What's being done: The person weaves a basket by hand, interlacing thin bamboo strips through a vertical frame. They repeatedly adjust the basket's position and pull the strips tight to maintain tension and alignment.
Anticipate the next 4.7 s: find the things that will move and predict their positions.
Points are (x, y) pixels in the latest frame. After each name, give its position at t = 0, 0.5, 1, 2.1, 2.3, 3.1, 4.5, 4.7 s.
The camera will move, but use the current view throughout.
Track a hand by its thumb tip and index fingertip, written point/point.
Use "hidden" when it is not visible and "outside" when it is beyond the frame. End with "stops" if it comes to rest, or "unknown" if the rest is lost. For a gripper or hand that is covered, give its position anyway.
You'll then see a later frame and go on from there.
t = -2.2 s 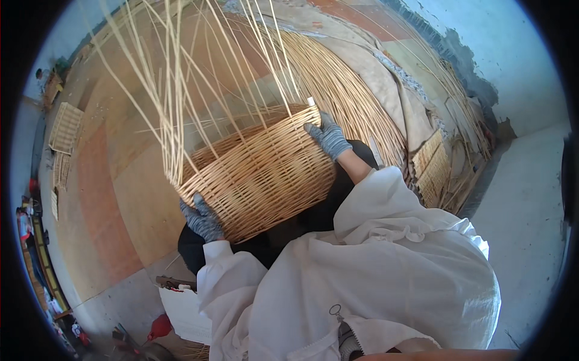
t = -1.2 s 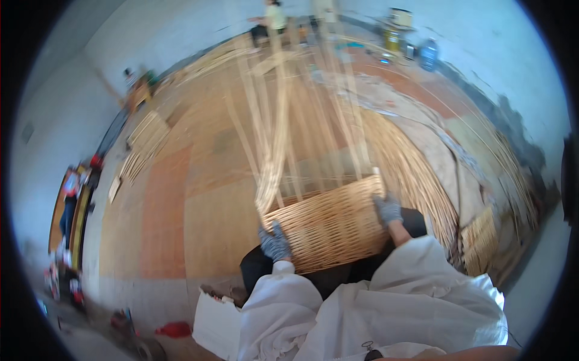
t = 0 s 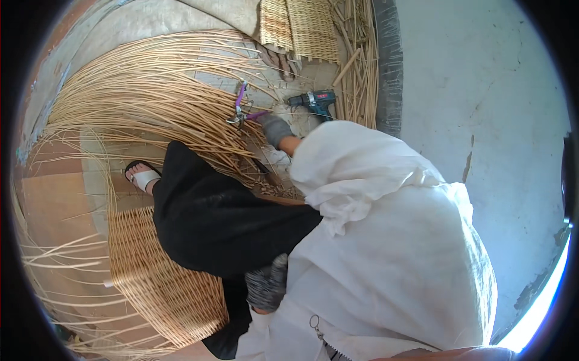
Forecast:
purple-handled pruning shears: (242, 110) (300, 112) (304, 126) hidden hidden hidden hidden hidden
thin bamboo strip: hidden hidden hidden hidden (188, 133) (165, 186) (182, 358) (165, 360)
thin bamboo strip: hidden hidden hidden hidden (189, 135) (167, 192) outside outside
left hand: (281, 255)/(278, 262) (272, 252)/(268, 256) (270, 254)/(265, 256) (272, 258)/(265, 253) (275, 258)/(267, 251) (237, 252)/(224, 232) outside/(242, 345) outside/(238, 341)
right hand: (265, 127)/(264, 123) (307, 130)/(307, 127) (239, 167)/(234, 164) (246, 132)/(243, 124) (236, 144)/(231, 147) (254, 223)/(237, 218) (170, 348)/(162, 335) (168, 343)/(164, 333)

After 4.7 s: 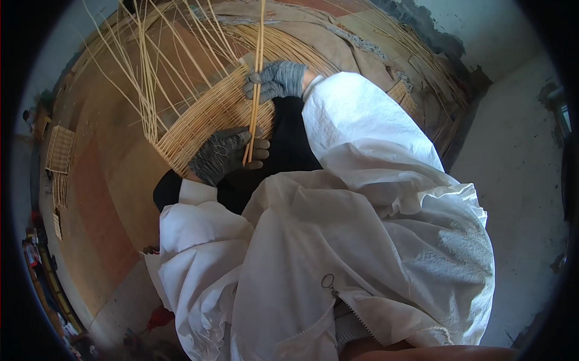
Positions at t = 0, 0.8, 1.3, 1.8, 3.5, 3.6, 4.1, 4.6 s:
woven wicker basket: (213, 122) (213, 122) (215, 132) (199, 128) (207, 125) (208, 125) (203, 140) (209, 136)
thin bamboo strip: (261, 63) (328, 41) (300, 60) (232, 76) (240, 73) (246, 67) (154, 63) (255, 73)
thin bamboo strip: (257, 63) (243, 184) stops
left hand: (248, 133)/(261, 132) (174, 186)/(164, 178) (182, 161)/(163, 164) (174, 154)/(179, 151) (176, 133)/(175, 132) (178, 128)/(180, 132) (174, 130)/(180, 136) (176, 125)/(173, 128)
right hand: (255, 77)/(251, 81) (285, 70)/(281, 78) (275, 70)/(271, 76) (211, 102)/(213, 110) (200, 105)/(203, 109) (211, 92)/(214, 94) (153, 79)/(150, 69) (231, 84)/(230, 89)

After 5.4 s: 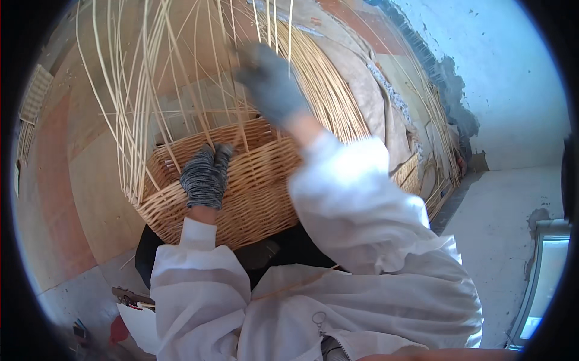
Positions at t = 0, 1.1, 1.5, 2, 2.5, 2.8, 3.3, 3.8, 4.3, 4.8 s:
woven wicker basket: (233, 185) (236, 182) (246, 178) (231, 213) (223, 201) (228, 196) (231, 184) (219, 190) (213, 191) (236, 195)
thin bamboo strip: (237, 59) (329, 113) (337, 109) stops
thin bamboo strip: (303, 282) (303, 282) (303, 282) (340, 222) (298, 130) (289, 119) (303, 120) (196, 56) (204, 34) (310, 118)
left hand: (232, 146)/(220, 151) (319, 151)/(298, 124) (308, 182)/(294, 148) (226, 281)/(229, 273) (158, 198)/(160, 183) (161, 184)/(159, 172) (202, 160)/(185, 155) (195, 147)/(190, 153) (195, 145)/(188, 152) (207, 146)/(189, 136)
right hand: (259, 76)/(261, 58) (328, 106)/(320, 111) (344, 149)/(333, 141) (379, 222)/(368, 229) (282, 130)/(276, 132) (275, 120)/(268, 123) (270, 130)/(264, 135) (195, 76)/(198, 47) (199, 73)/(206, 38) (295, 116)/(293, 118)

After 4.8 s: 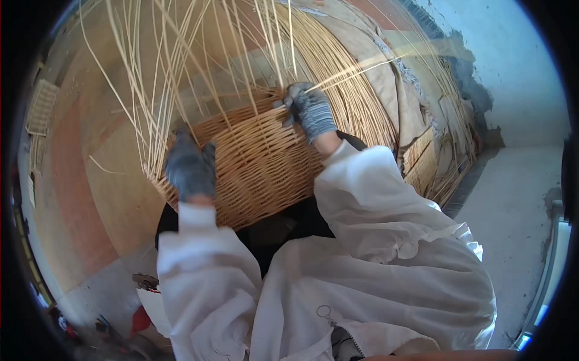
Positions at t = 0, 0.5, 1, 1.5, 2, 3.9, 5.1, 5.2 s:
woven wicker basket: (249, 164) (262, 154) (262, 147) (254, 163) (238, 180) (261, 150) (254, 134) (247, 145)
thin bamboo strip: (317, 87) (330, 83) (306, 63) (355, 87) (355, 87) (355, 87) (375, 91) (377, 94)
left hand: (220, 121)/(202, 114) (245, 114)/(229, 107) (265, 107)/(246, 115) (212, 153)/(180, 153) (204, 148)/(166, 142) (316, 115)/(293, 92) (328, 61)/(324, 39) (307, 111)/(302, 86)
right hand: (302, 86)/(300, 89) (302, 85)/(299, 90) (317, 37)/(317, 28) (332, 103)/(324, 101) (260, 89)/(265, 80) (333, 88)/(330, 80) (311, 110)/(313, 112) (331, 93)/(333, 78)

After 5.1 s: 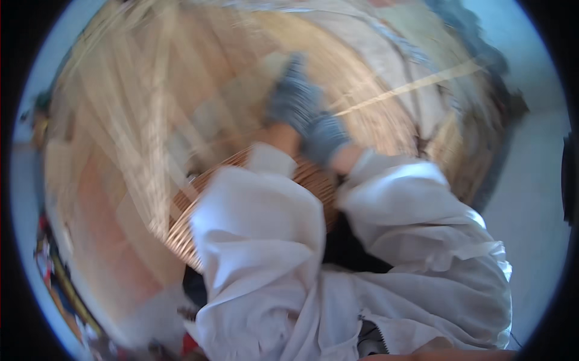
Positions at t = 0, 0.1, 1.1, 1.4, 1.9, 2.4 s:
woven wicker basket: (249, 190) (243, 207) (233, 225) (243, 224) (235, 221) (258, 199)
thin bamboo strip: (375, 99) (375, 109) (370, 87) stops
left hand: (310, 84)/(299, 58) (296, 158)/(282, 134) (191, 211)/(173, 211) (174, 205)/(168, 213) (244, 185)/(210, 161) (219, 155)/(210, 160)
right hand: (306, 143)/(310, 143) (320, 127)/(317, 109) (171, 145)/(177, 122) (226, 166)/(224, 166) (185, 106)/(174, 79) (300, 99)/(293, 98)

